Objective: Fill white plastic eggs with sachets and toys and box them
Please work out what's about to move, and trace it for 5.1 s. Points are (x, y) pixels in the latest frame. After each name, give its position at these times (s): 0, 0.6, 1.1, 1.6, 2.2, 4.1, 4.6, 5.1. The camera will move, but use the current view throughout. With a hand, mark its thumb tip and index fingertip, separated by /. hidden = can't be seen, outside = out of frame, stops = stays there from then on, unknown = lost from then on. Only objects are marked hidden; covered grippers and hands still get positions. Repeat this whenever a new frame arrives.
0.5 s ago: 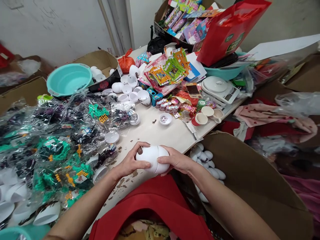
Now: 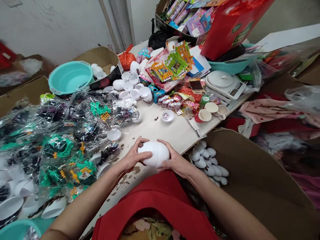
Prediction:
white egg top half with brown print: (149, 153) (150, 157) (184, 149) hidden hidden hidden hidden hidden
white egg bottom half: (163, 155) (165, 159) (193, 158) hidden hidden hidden hidden hidden
white egg bottom half: (167, 116) (167, 116) (167, 116) (167, 116) (167, 116) hidden (161, 137) (169, 141)
clear bag with dark toy: (125, 110) (125, 110) (125, 110) (130, 108) (160, 154) (169, 125) (161, 127) (170, 132)
left hand: (152, 154)/(149, 143) (152, 148)/(150, 149) (143, 128)/(133, 114) (121, 115)/(121, 108) (157, 146)/(155, 145) (180, 121)/(183, 122) (148, 107)/(148, 100) (134, 101)/(134, 105)
right hand: (159, 162)/(158, 142) (157, 164)/(162, 148) (191, 152)/(187, 153) (209, 153)/(215, 151) (167, 141)/(162, 142) unknown

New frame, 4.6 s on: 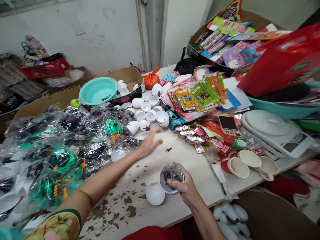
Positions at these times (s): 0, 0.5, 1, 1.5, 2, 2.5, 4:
white egg bottom half: (170, 184) (180, 191) (181, 194) (177, 208) (183, 201) (182, 202) hidden
white egg top half with brown print: (145, 125) (149, 129) (153, 158) (175, 198) (173, 198) (170, 196) hidden
clear bag with dark toy: (173, 174) (183, 181) (184, 184) hidden hidden hidden hidden
left hand: (161, 141)/(163, 131) (146, 127)/(146, 131) (160, 161)/(153, 152) (172, 210)/(180, 190) (170, 214)/(179, 191) (168, 210)/(174, 186) (133, 146)/(135, 138)
right hand: (167, 181)/(168, 167) (179, 185)/(181, 173) (178, 187)/(182, 177) (169, 203)/(171, 186) (178, 211)/(176, 182) (175, 203)/(174, 179) (223, 219)/(246, 224)

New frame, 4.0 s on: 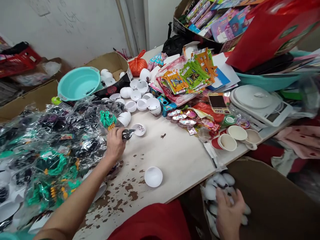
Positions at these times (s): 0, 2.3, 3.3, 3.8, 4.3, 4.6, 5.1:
white egg bottom half: (139, 130) (152, 125) (157, 151) (160, 154) (170, 158) (169, 160) (166, 168)
clear bag with dark toy: (125, 135) (147, 124) (157, 148) (161, 148) (171, 152) (170, 153) hidden
white egg top half with brown print: (154, 106) (154, 106) (154, 106) (154, 106) (139, 132) (141, 138) (157, 163)
left hand: (125, 138)/(127, 130) (151, 122)/(147, 121) (158, 158)/(157, 158) (156, 133)/(154, 122) (139, 139)/(138, 126) (145, 142)/(143, 131) (159, 173)/(161, 158)
right hand: (214, 188)/(233, 188) (148, 135)/(152, 119) (152, 168)/(151, 140) (157, 157)/(157, 142) (167, 156)/(169, 146) (166, 158)/(169, 147) (160, 169)/(159, 154)

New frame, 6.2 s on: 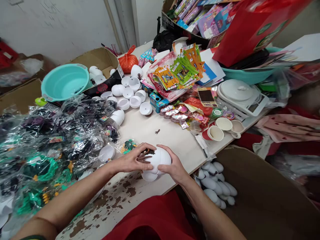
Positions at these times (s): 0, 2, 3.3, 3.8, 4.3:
clear bag with dark toy: hidden (88, 172) (145, 182) (146, 183) (147, 142)
left hand: (152, 167)/(155, 151) (97, 171)/(98, 168) (154, 180)/(151, 182) (151, 174)/(151, 177) (143, 135)/(144, 134)
right hand: (158, 166)/(158, 146) (188, 171)/(195, 167) (143, 166)/(144, 170) (150, 151)/(142, 159) (144, 151)/(145, 135)

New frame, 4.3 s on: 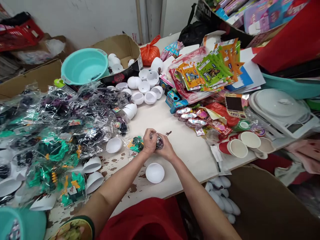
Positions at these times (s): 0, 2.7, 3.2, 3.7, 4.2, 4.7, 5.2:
white egg bottom half: (155, 173) (155, 175) (151, 175) (142, 182) (129, 195) (131, 206) (144, 197)
clear bag with dark toy: (158, 141) hidden hidden outside (92, 229) (130, 202) (144, 193)
small silver sachet: hidden hidden hidden outside (133, 195) hidden hidden
right hand: (152, 151)/(156, 133) (148, 181)/(160, 163) (144, 181)/(155, 162) (136, 191)/(148, 168) (132, 206)/(131, 180) (121, 230)/(128, 179) (137, 207)/(138, 177)

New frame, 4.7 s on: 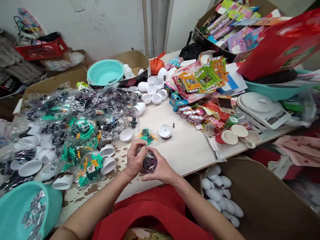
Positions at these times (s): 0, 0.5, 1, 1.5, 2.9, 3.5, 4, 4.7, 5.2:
white egg top half with brown print: (165, 131) (165, 131) (165, 131) (169, 147) (178, 162) (170, 160) (166, 153) (173, 159) hidden
white egg bottom half: (149, 164) (158, 160) (183, 159) (195, 161) (192, 167) (188, 163) (181, 155) (191, 166) hidden
clear bag with dark toy: (149, 161) (158, 156) (185, 157) (198, 157) hidden hidden hidden hidden hidden
left hand: (144, 146)/(145, 145) (163, 155)/(164, 148) (188, 155)/(194, 145) (171, 138)/(169, 140) (182, 173)/(189, 154) (181, 159)/(176, 148) (174, 137)/(170, 142) (190, 157)/(184, 150) (161, 123)/(159, 117)
right hand: (142, 180)/(145, 149) (153, 167)/(152, 148) (175, 161)/(172, 149) (191, 159)/(192, 153) (190, 166)/(184, 154) (177, 167)/(182, 150) (169, 165)/(180, 144) (187, 166)/(186, 154) unknown

